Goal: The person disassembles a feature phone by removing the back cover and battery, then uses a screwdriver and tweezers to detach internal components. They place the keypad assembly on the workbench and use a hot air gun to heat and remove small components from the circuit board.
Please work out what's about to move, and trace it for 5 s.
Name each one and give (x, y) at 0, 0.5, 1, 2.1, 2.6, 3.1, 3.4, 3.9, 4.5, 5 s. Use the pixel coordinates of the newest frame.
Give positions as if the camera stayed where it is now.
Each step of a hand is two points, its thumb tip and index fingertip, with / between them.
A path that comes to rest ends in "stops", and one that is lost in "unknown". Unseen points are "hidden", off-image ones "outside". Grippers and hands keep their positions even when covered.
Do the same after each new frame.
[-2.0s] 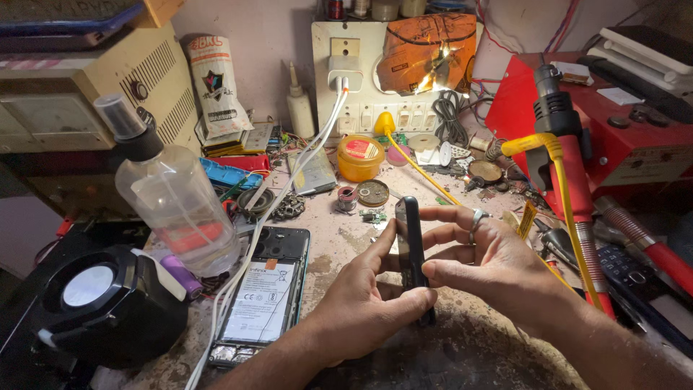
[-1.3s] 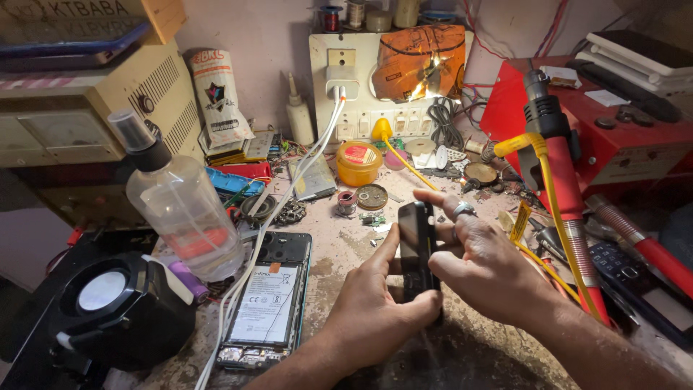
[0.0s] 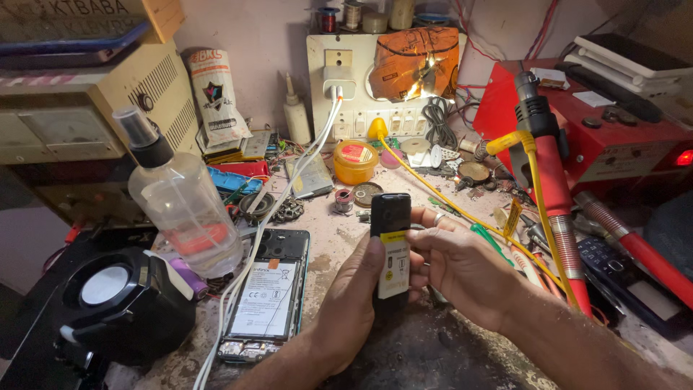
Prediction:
black feature phone: (391, 251) (402, 248) (374, 254) (364, 240) (398, 256) (408, 246) (403, 244) (409, 244) (385, 260) (386, 262)
yellow and white battery: (394, 263) (411, 277) (433, 333) (435, 259) (435, 268) stops
left hand: (370, 238)/(411, 242) (394, 254)/(419, 229) (359, 232)/(388, 238) (367, 236)/(374, 221) (388, 251)/(374, 226) (398, 254)/(392, 250) (396, 254)/(389, 248) (400, 255)/(393, 251) (359, 244)/(383, 224) (361, 247)/(384, 228)
right hand: (412, 234)/(391, 220) (442, 245)/(410, 205) (407, 252)/(399, 248) (445, 254)/(455, 237) (432, 230)/(413, 224) (417, 233)/(413, 211) (417, 233)/(413, 204) (425, 239)/(432, 208) (387, 267)/(379, 225) (383, 261)/(382, 231)

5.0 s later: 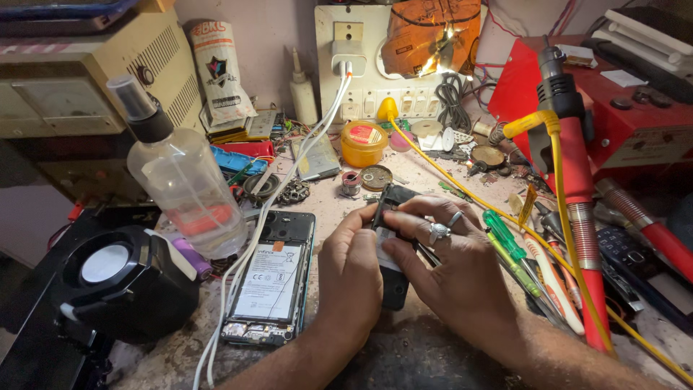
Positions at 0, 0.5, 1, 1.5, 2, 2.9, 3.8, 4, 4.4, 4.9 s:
black feature phone: (393, 247) (385, 254) (387, 255) (394, 252) (388, 282) (396, 282) (383, 291) stops
small red and white SIM card: hidden hidden (378, 227) (405, 239) (416, 243) (436, 249) (436, 249) (436, 249) (436, 249) hidden
light green precision screwdriver: (515, 268) (515, 268) (515, 268) (515, 268) (515, 268) (515, 268) (473, 246) (460, 261) (455, 264) (439, 262)
left hand: (367, 231)/(391, 212) (361, 237)/(387, 226) (359, 231)/(383, 222) (372, 235)/(383, 224) (373, 267)/(384, 254) (402, 323)/(388, 248) (376, 338)/(373, 262) (379, 338)/(376, 263) (381, 335)/(376, 265) (374, 333)/(372, 279)
right hand: (389, 246)/(390, 216) (386, 257)/(380, 223) (383, 254)/(386, 238) (411, 228)/(413, 222) (437, 240)/(449, 221) (504, 244)/(507, 230) (481, 250)/(507, 199) (472, 274)/(498, 236) (464, 279)/(490, 242) (432, 290)/(454, 241)

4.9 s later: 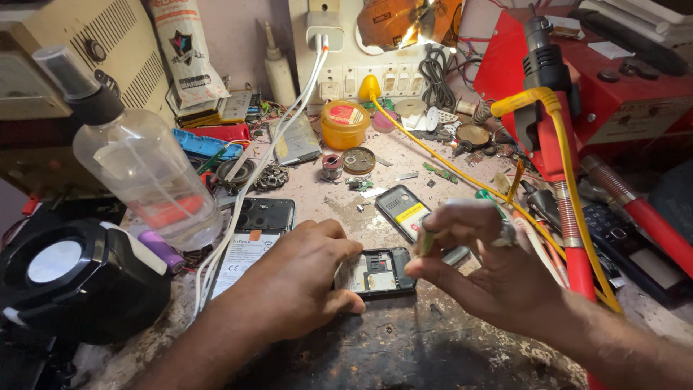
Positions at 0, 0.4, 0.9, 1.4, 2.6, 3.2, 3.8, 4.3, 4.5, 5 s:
black feature phone: (367, 274) (364, 275) (363, 282) (362, 283) (364, 286) (361, 287) (361, 287) (362, 287) (364, 287) (372, 286)
light green precision screwdriver: (423, 246) (418, 258) (413, 270) (407, 265) (433, 237) (431, 233) (426, 230) (430, 224) (418, 221) (417, 221)
left hand: (360, 318)/(357, 265) (355, 318)/(361, 258) (345, 314)/(364, 252) (345, 315)/(367, 252) (343, 322)/(368, 257) (344, 317)/(361, 261) (348, 322)/(366, 260) (354, 319)/(368, 256) (351, 325)/(358, 264) (366, 326)/(361, 264)
right hand: (417, 273)/(439, 223) (425, 275)/(424, 235) (421, 285)/(414, 241) (415, 302)/(406, 238) (434, 266)/(451, 213) (417, 258)/(443, 210) (412, 253)/(433, 204) (418, 252)/(437, 201) (414, 252)/(421, 192) (418, 256)/(427, 198)

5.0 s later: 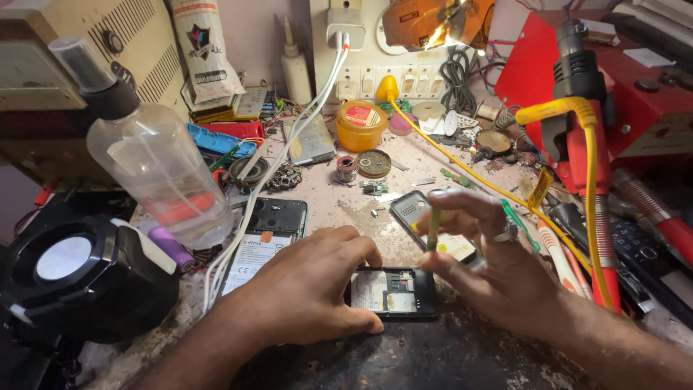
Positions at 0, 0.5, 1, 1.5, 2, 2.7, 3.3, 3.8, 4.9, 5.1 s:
black feature phone: (381, 292) (382, 291) (383, 288) (399, 293) (401, 295) (381, 274) (358, 233) (354, 245) (359, 262) (363, 264)
light green precision screwdriver: (433, 230) (439, 220) (441, 214) (432, 222) (426, 265) (487, 210) (498, 192) (494, 198) (406, 134) (411, 134)
left hand: (374, 333)/(371, 269) (378, 333)/(372, 267) (373, 331)/(374, 260) (387, 333)/(381, 267) (387, 338)/(382, 269) (376, 284)/(362, 242) (339, 204)/(335, 232) (336, 215)/(331, 235) (331, 252)/(339, 234) (331, 275)/(347, 241)
right hand: (430, 264)/(443, 205) (443, 251)/(451, 193) (441, 245)/(455, 183) (435, 244)/(455, 189) (431, 290)/(446, 229) (488, 217)/(486, 142) (499, 197)/(502, 126) (494, 201)/(497, 129) (401, 152)/(409, 148) (415, 147)/(427, 157)

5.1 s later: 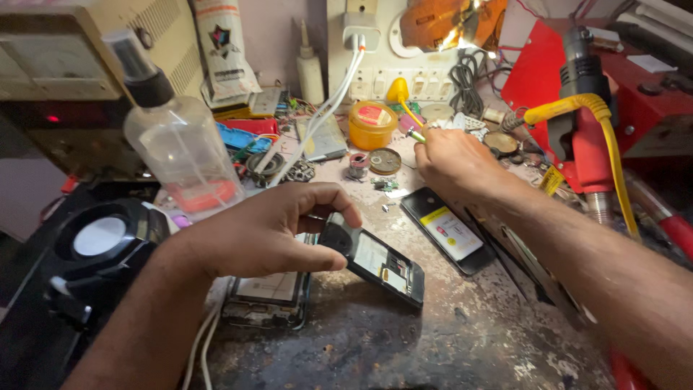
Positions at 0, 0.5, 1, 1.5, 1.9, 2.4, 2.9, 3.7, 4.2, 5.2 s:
black feature phone: (372, 258) (372, 260) (384, 269) (348, 227) (364, 278) (377, 291) (395, 282) (391, 279) stops
light green precision screwdriver: (418, 136) (505, 212) (437, 254) (476, 217) (462, 220) (477, 192) (457, 229) (445, 241) (456, 242) (447, 240)
left hand: (342, 268)/(357, 236) (332, 277)/(361, 219) (344, 263)/(379, 203) (332, 176)/(335, 165) (382, 229)/(379, 214) (391, 235)/(397, 213) (414, 315)/(392, 254) (410, 317)/(396, 248) (408, 315)/(407, 254) (404, 314)/(405, 259)
right hand: (422, 148)/(433, 159) (481, 228)/(472, 226) (414, 278)/(418, 274) (446, 232)/(443, 235) (446, 259)/(464, 217) (476, 202)/(486, 156) (457, 246)/(485, 194) (434, 266)/(454, 212) (449, 273)/(465, 230) (440, 274)/(449, 211)

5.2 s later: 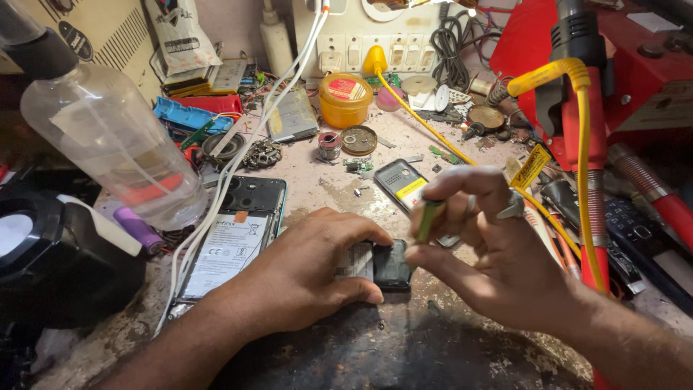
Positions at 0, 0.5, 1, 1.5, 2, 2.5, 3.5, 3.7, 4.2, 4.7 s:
black feature phone: (368, 265) (367, 266) (367, 266) (367, 265) (368, 267) (365, 267) (361, 265) (362, 264) (359, 255) (349, 243)
light green precision screwdriver: (426, 225) (429, 199) (425, 199) (419, 199) (417, 206) (415, 200) (407, 191) (429, 182) (451, 161) (440, 170)
left hand: (382, 303)/(384, 245) (379, 303)/(382, 231) (380, 303)/(381, 218) (377, 304)/(377, 218) (377, 305)/(384, 241) (373, 306)/(381, 242) (359, 308)/(372, 236) (366, 300)/(374, 238) (358, 229)/(347, 234) (348, 214)/(343, 218)
right hand: (418, 262)/(428, 195) (427, 220)/(451, 158) (407, 231)/(444, 170) (409, 228)/(435, 170) (419, 224)/(432, 171) (412, 228)/(429, 167) (400, 230)/(417, 157) (421, 204)/(449, 134) (444, 182)/(483, 107) (425, 192)/(462, 113)

